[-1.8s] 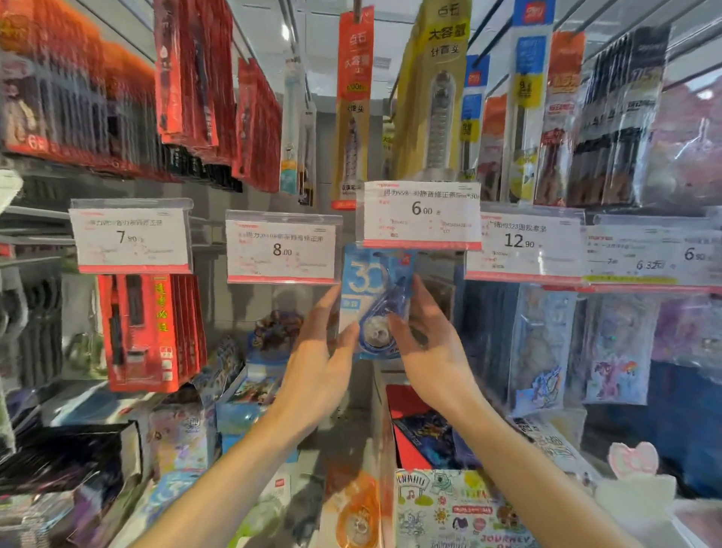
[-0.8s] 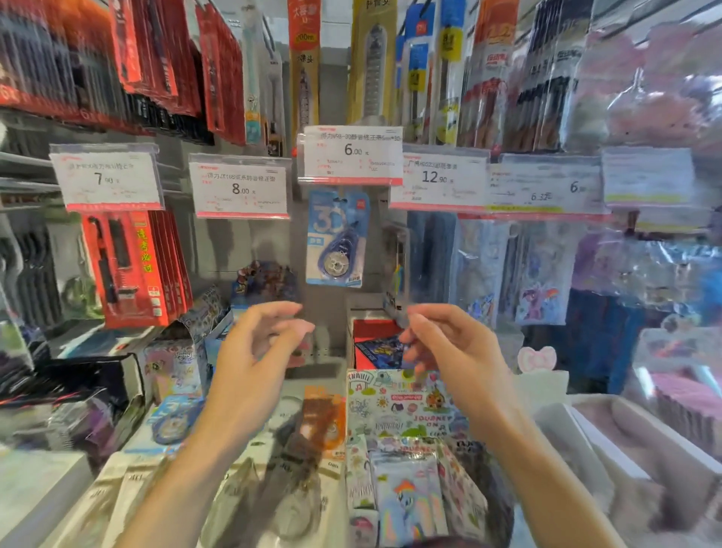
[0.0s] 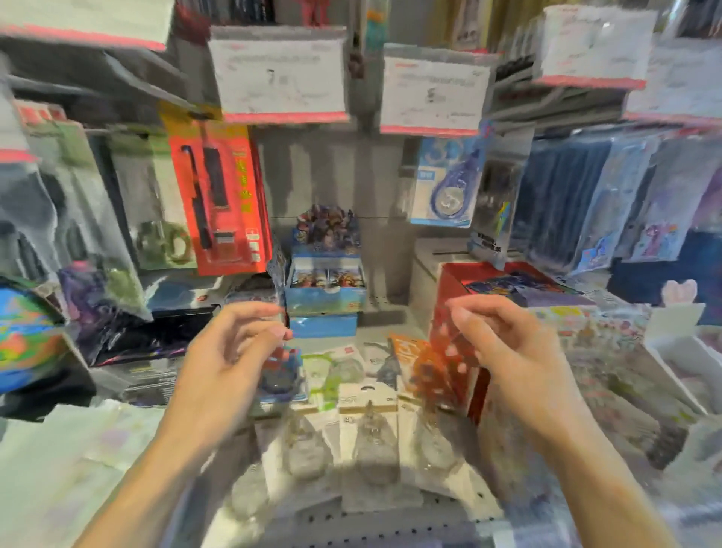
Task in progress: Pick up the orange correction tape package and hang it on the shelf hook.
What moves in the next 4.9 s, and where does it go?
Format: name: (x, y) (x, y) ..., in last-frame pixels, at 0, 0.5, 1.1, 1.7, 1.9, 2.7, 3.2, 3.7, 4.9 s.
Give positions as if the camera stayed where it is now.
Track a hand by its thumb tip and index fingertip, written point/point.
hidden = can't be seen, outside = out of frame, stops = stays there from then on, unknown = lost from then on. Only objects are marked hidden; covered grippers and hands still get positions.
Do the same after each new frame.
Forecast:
blue correction tape package: (281, 377) (278, 375) (283, 376) (290, 339) (300, 333) (329, 352) (324, 344) (310, 311) (585, 184)
orange correction tape package: (421, 368) (421, 368) (421, 368) (421, 368) (421, 368) (403, 358) (370, 346) (365, 320) (603, 239)
left hand: (276, 331)/(278, 315) (273, 361)/(274, 334) (286, 378)/(274, 345) (284, 359)/(271, 325) (296, 348)/(282, 321) (328, 365)/(315, 340) (327, 354)/(314, 328) (319, 333)/(309, 305) (508, 236)/(501, 188)
right hand: (456, 315)/(447, 312) (331, 361)/(320, 364) (302, 369)/(308, 363) (309, 344)/(318, 329) (329, 333)/(329, 320) (402, 365)/(420, 350) (364, 357)/(389, 331) (355, 335)/(379, 305) (635, 272)/(662, 214)

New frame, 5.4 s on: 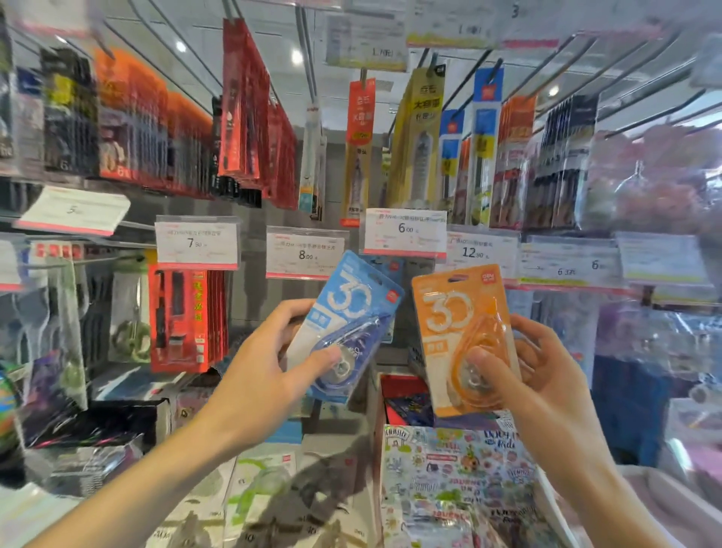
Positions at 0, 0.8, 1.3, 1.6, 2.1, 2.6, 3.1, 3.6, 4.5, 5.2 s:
blue correction tape package: (343, 328) (349, 303) (380, 308) (379, 312) (371, 303) (386, 290) (386, 290) (386, 290) hidden hidden
orange correction tape package: (465, 340) (459, 293) (463, 299) (455, 299) (445, 318) (441, 311) (397, 368) (400, 318) (389, 316) (374, 305)
6.00 price tag: (405, 232) (405, 215) (407, 225) (405, 230) (405, 230) (407, 228) (409, 222) (407, 225) (405, 233) (405, 233)
left hand: (336, 351)/(333, 311) (337, 327)/(332, 288) (365, 332)/(355, 300) (370, 329)/(361, 308) (355, 328)/(346, 308) (364, 264)/(365, 230) (359, 231)/(364, 224) (359, 236)/(364, 225) (351, 333)/(351, 313) (354, 322)/(351, 288)
right hand: (477, 352)/(500, 319) (476, 300)/(494, 271) (476, 304)/(497, 274) (464, 304)/(486, 275) (457, 329)/(475, 296) (457, 323)/(474, 289) (407, 374)/(422, 343) (411, 326)/(428, 297) (408, 318)/(420, 289) (394, 325)/(397, 298)

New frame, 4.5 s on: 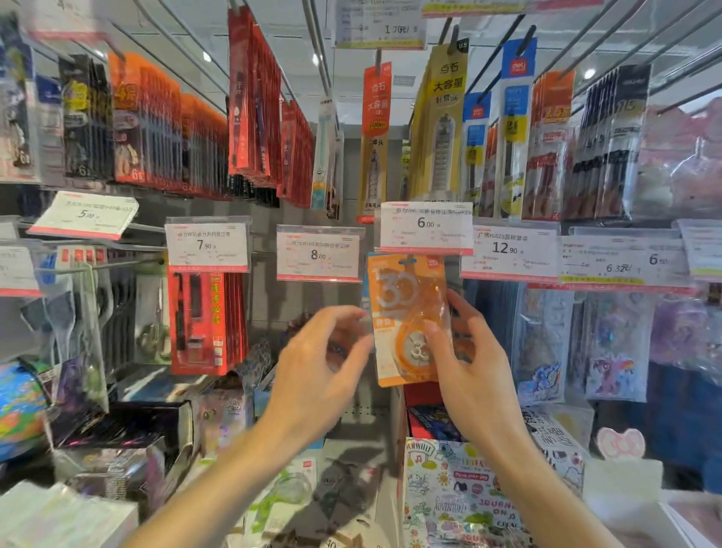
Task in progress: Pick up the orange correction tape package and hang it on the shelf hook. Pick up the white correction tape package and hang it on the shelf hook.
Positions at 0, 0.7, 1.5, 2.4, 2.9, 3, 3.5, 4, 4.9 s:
orange correction tape package: (410, 320) (395, 306) (404, 293) stops
white correction tape package: hidden hidden outside outside (185, 518) (185, 503) (209, 497) (227, 511) (179, 410)
white correction tape package: hidden hidden outside outside outside outside outside outside (245, 423)
left hand: (368, 338)/(368, 316) (373, 324)/(369, 288) (194, 465)/(200, 448) outside/(192, 504) (176, 515)/(184, 457) (175, 504)/(187, 466) (218, 513)/(223, 462) (236, 521)/(237, 472) (201, 430)/(201, 379)
right hand: (431, 321)/(444, 289) (416, 328)/(419, 298) (392, 445)/(383, 441) outside (219, 523)/(237, 498) (218, 502)/(239, 479) (285, 499)/(293, 484) outside/(345, 517) (240, 429)/(289, 356)

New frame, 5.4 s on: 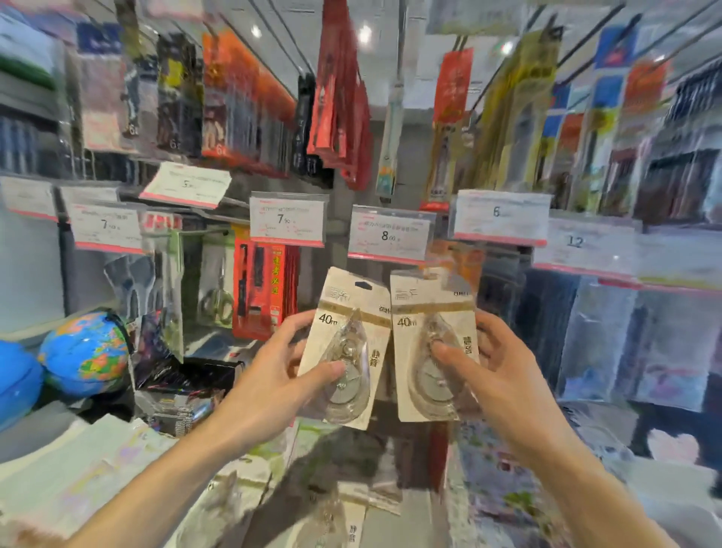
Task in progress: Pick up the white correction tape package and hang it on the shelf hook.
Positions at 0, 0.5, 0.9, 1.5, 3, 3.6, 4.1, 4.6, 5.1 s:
white correction tape package: (345, 348) (360, 313) (345, 279) (328, 279) (381, 335) (425, 323) (392, 299) (388, 299) (381, 290)
white correction tape package: (437, 346) (472, 322) (443, 327) (405, 300) hidden (387, 283) hidden hidden hidden
8.00 price tag: (390, 235) (388, 221) (391, 205) (394, 210) (388, 230) (391, 210) (392, 219) (391, 230) (391, 230)
left hand: (339, 366)/(330, 316) (345, 337)/(333, 275) (327, 306)/(321, 246) (314, 307)/(305, 247) (372, 353)/(363, 309) (369, 226)/(351, 208) (359, 227)/(352, 208) (357, 304)/(354, 279) unknown
right hand: (439, 346)/(450, 315) (467, 318)/(468, 273) (436, 325)/(445, 309) (398, 292)/(412, 264) (399, 328)/(397, 316) (439, 325)/(441, 299) (404, 295)/(414, 260) (400, 303)/(418, 251) (387, 286)/(407, 247)

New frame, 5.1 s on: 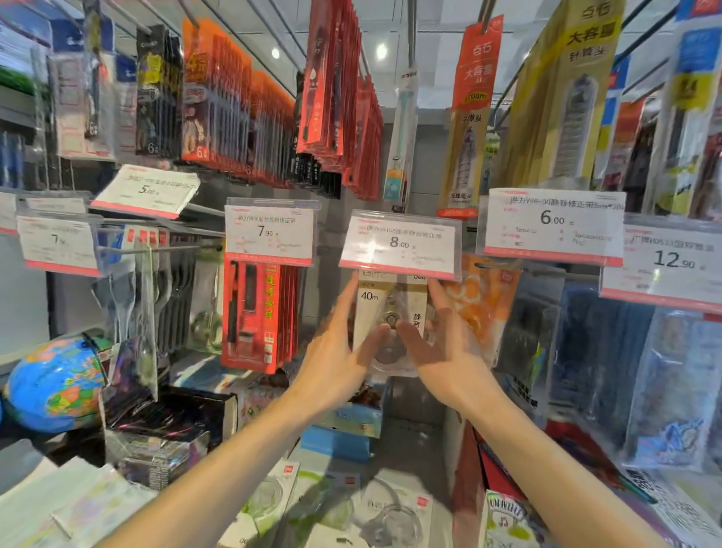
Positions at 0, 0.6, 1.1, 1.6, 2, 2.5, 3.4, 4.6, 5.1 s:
right hand: (398, 312)/(423, 264) (402, 319)/(429, 265) (413, 331)/(423, 283) (454, 332)/(456, 294) (452, 358)/(446, 349) (357, 491)/(353, 486) outside outside outside

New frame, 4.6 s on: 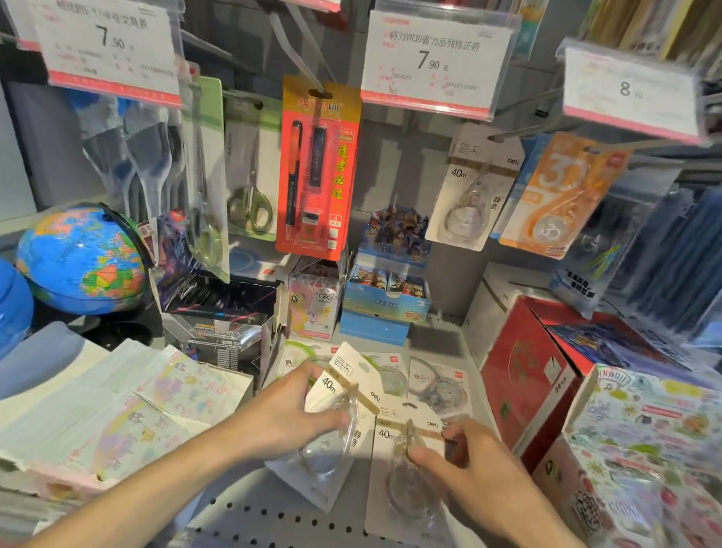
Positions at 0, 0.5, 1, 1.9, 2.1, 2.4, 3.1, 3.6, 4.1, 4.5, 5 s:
white correction tape package: (333, 424) (333, 432) (389, 303) (688, 141) (686, 124) (645, 128) (534, 193) (547, 264) (607, 250) (583, 218) (558, 213)
white correction tape package: (407, 475) (414, 465) (512, 333) outside outside (670, 199) (575, 197) (715, 158) (715, 158) (715, 158) hidden
8.00 price tag: (632, 92) (632, 92) (632, 92) (649, 60) (654, 41) (643, 55) (597, 103) (597, 103) (597, 103) (630, 67) (621, 77)
left hand: (351, 422)/(337, 386) (345, 430)/(341, 393) (395, 315)/(387, 257) (584, 176)/(564, 77) (582, 161)/(560, 67) (559, 164)/(541, 70) (502, 218)/(472, 150) (513, 256)/(509, 224) (593, 129)/(567, 133) (652, 11)/(629, 37) (639, 24)/(614, 50)
right hand: (406, 447)/(439, 448) (402, 480)/(420, 420) (484, 352)/(514, 301) (638, 263)/(677, 217) (606, 235)/(614, 208) (567, 211)/(591, 167) (518, 198)/(548, 162) (551, 302)/(541, 266) (612, 276)/(595, 241) (573, 244)/(590, 200) (555, 231)/(572, 188)

